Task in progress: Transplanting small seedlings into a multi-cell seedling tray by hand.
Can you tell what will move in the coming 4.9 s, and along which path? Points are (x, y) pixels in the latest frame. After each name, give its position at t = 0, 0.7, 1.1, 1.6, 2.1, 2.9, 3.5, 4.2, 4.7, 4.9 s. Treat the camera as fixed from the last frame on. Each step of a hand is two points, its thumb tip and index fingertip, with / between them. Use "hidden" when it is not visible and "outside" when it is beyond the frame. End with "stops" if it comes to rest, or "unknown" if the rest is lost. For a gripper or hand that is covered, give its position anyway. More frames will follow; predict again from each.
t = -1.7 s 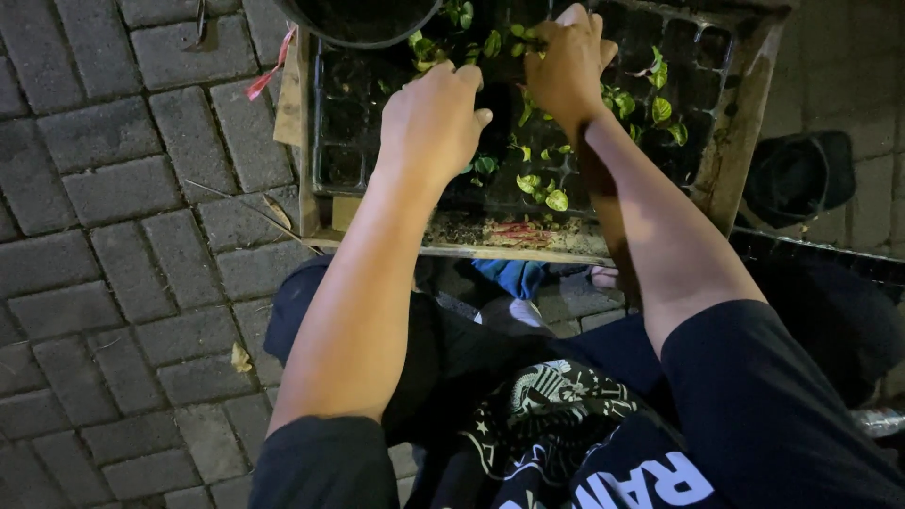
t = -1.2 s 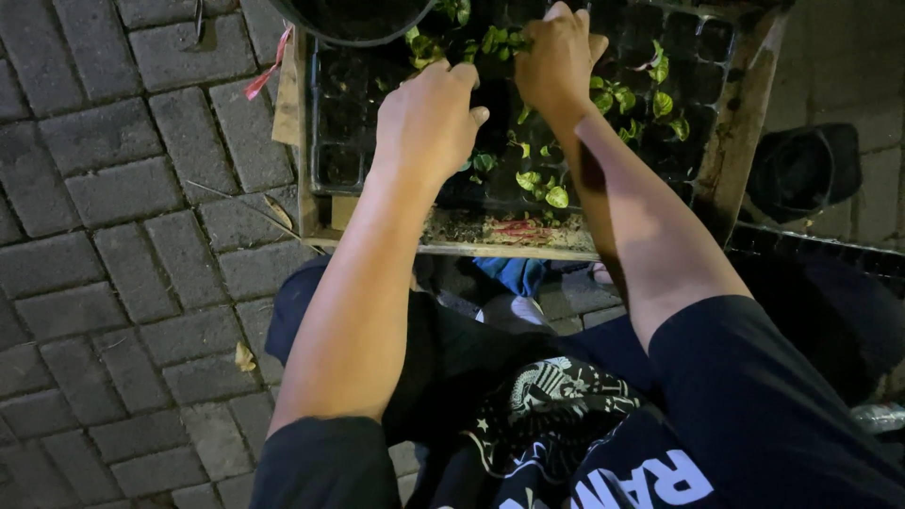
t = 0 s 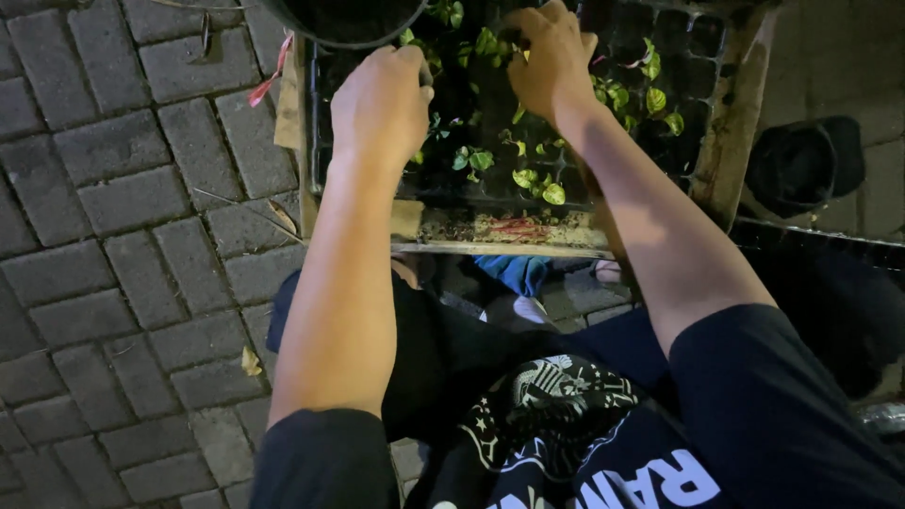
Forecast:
small green seedling with reddish stem: (491, 45) (466, 65) (429, 54) (473, 69) (499, 79) (549, 59) (586, 63) (583, 167) (572, 172) (573, 173)
left hand: (419, 94)/(412, 81) (392, 108)/(394, 98) (387, 113)/(390, 104) (474, 84)/(465, 44) (480, 94)/(487, 69) (509, 59)/(508, 41) (532, 74)/(536, 66) (518, 76)/(515, 59) (515, 81)/(514, 63) (515, 83)/(513, 67)
right hand: (521, 57)/(509, 22) (479, 59)/(465, 51) (445, 72)/(441, 62) (483, 101)/(481, 93) (523, 97)/(518, 79) (525, 74)/(538, 31) (556, 69)/(560, 52) (584, 177)/(580, 176) (582, 181)/(572, 180) (582, 178)/(572, 176)

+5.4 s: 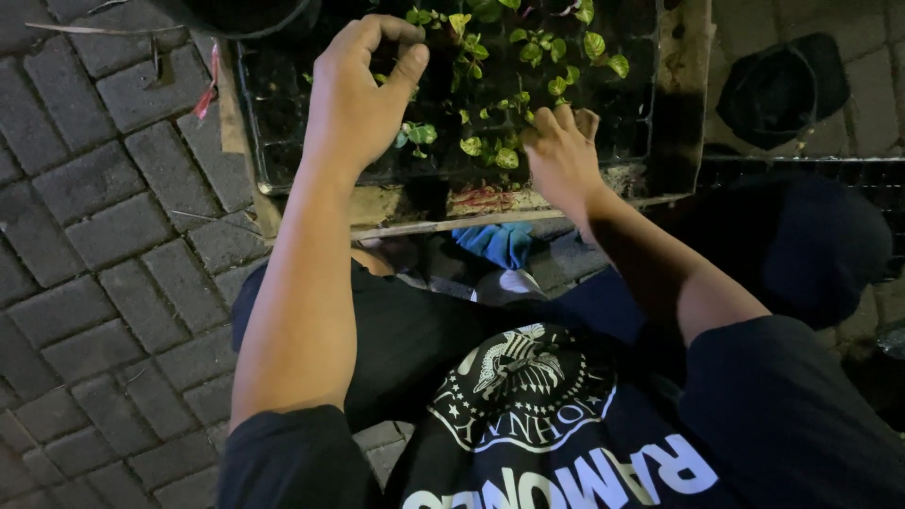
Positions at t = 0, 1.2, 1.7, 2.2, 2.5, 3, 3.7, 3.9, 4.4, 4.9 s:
left hand: (418, 58)/(414, 40) (385, 36)/(374, 22) (367, 13)/outside (388, 39)/(374, 15) (402, 44)/(398, 23) (421, 41)/(421, 18) (371, 17)/outside (347, 36)/(333, 14) (342, 53)/(324, 28) (343, 47)/(320, 25)
right hand: (537, 150)/(535, 146) (461, 63)/(447, 38) outside/(390, 5) (425, 26)/(418, 14) (453, 28)/outside (503, 5)/(503, 15) (412, 3)/outside outside (417, 28)/(418, 16) (418, 29)/(418, 24)

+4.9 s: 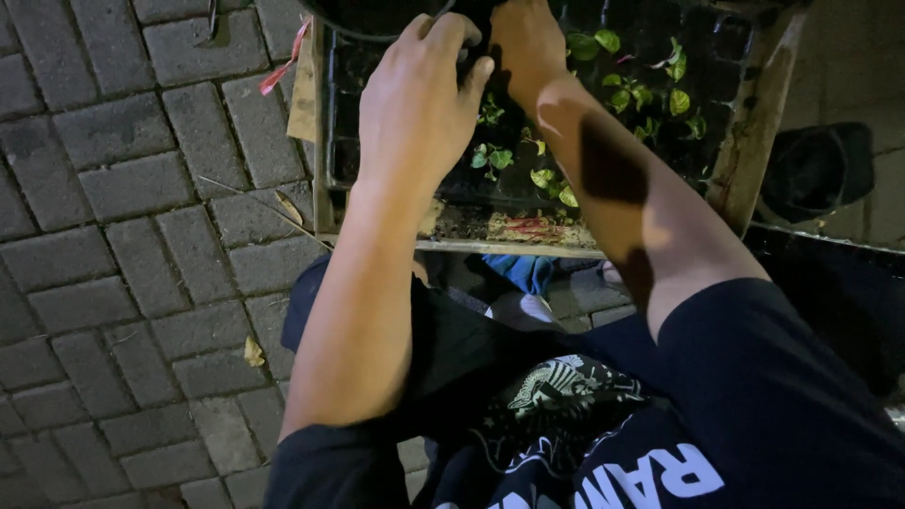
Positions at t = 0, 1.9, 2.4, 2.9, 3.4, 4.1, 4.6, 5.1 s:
seedling with a yellow leaf: hidden hidden (607, 126) (624, 82) (620, 89) (637, 106) (598, 88) (580, 38)
left hand: (478, 65)/(465, 40) (748, 120)/(783, 84) (598, 133)/(603, 111) (600, 115)/(598, 81) (605, 108)/(603, 92) (604, 119)/(610, 80) (509, 71)/(512, 45) (480, 99)/(470, 80)
right hand: (504, 42)/(505, 37) (683, 157)/(683, 148) (616, 146)/(624, 115) (628, 113)/(643, 83) (627, 121)/(645, 81) (624, 117)/(627, 100) (590, 94)/(592, 85) (560, 44)/(564, 28)

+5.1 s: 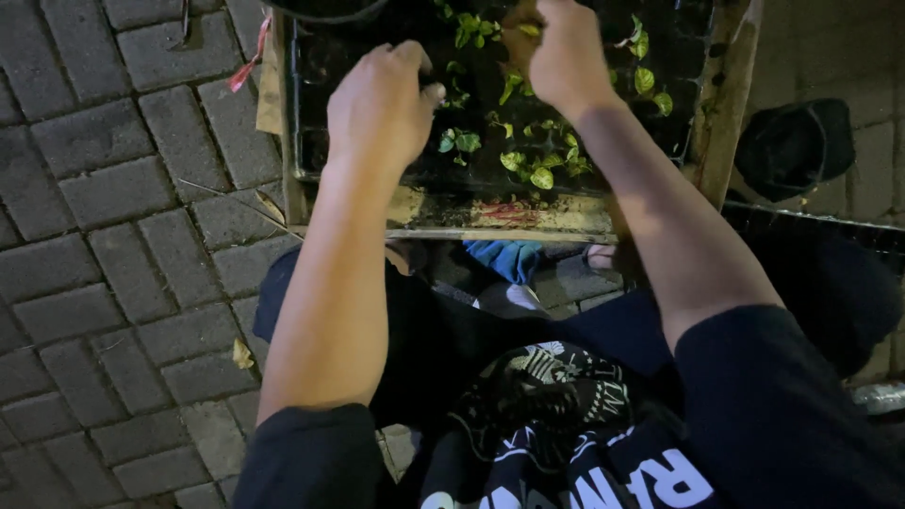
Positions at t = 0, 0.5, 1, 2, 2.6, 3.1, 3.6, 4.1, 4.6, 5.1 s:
seedling with broad pale green leaves: (527, 168) (527, 168) (527, 168) (527, 168) (527, 168) (527, 168) (527, 168) (525, 169) (540, 138) hidden
blue-green seedling: (460, 141) (460, 141) (460, 141) (460, 141) (460, 141) (460, 141) (460, 141) (460, 141) (460, 141) (478, 135)
left hand: (431, 94)/(419, 75) (432, 100)/(413, 84) (470, 44)/outside (507, 61)/(458, 66) (493, 65)/(482, 62) (499, 88)/(492, 71) (479, 102)/(493, 59) (498, 145)/(505, 124) (462, 108)/(464, 79) (483, 159)/(484, 151)
right hand: (508, 36)/(511, 21) (453, 8)/outside (496, 33)/(499, 7) (501, 93)/(499, 62) (579, 82)/(573, 51) (570, 89)/(579, 68) (569, 164)/(562, 147) (543, 174)/(534, 175) (543, 135)/(540, 132) (531, 143)/(536, 110)

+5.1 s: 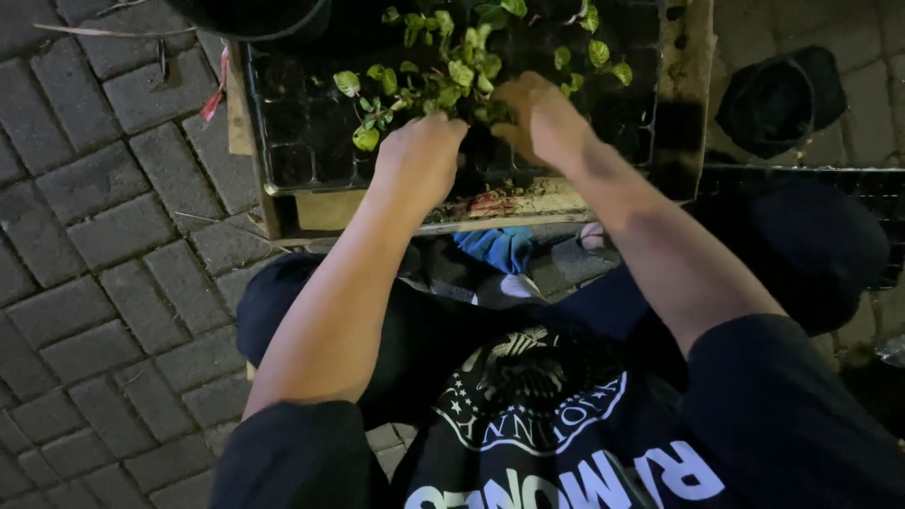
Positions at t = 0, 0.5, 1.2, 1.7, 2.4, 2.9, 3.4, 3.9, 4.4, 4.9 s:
blue-green seedling: (441, 130) (450, 106) hidden hidden hidden hidden hidden hidden hidden hidden
seedling with two wide-set light green leaves: (358, 112) (358, 112) (358, 112) (358, 87) hidden hidden hidden hidden (359, 88) (359, 88)
left hand: (448, 153)/(449, 145) (451, 152)/(471, 112) (451, 136)/(470, 111) (417, 116)/(404, 75) (370, 132)/(379, 73) (402, 142)/(366, 48) (390, 112)/(392, 78) (382, 114)/(367, 43) (451, 122)/(448, 77) (464, 127)/(464, 94)
right hand: (497, 130)/(498, 98) (498, 72)/(490, 49) (515, 114)/(509, 109) (527, 113)/(511, 104) (449, 88)/(454, 81) (474, 132)/(474, 106) (431, 88)/(425, 62) (492, 102)/(487, 85) (561, 79)/(563, 65) (576, 99)/(574, 88)

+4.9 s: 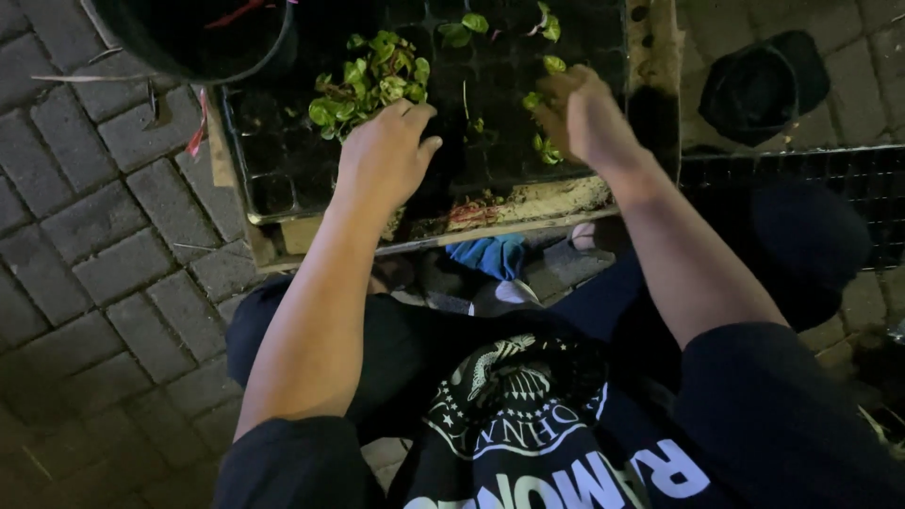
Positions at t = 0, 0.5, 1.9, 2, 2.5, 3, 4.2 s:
seedling with round yellow-green leaves: (570, 74) (570, 74) (570, 74) (567, 73) (552, 69) hidden hidden
left hand: (431, 143)/(428, 111) (441, 151)/(438, 122) (398, 134)/(404, 97) (402, 139)/(404, 106) (414, 132)/(412, 101) (400, 118)/(395, 90) (405, 132)/(394, 96)
right hand: (543, 106)/(540, 95) (562, 117)/(563, 117) (489, 83)/(467, 50) (552, 65)/(542, 45) (558, 83)/(559, 65) (507, 67)/(518, 75) (471, 40)/(457, 25)

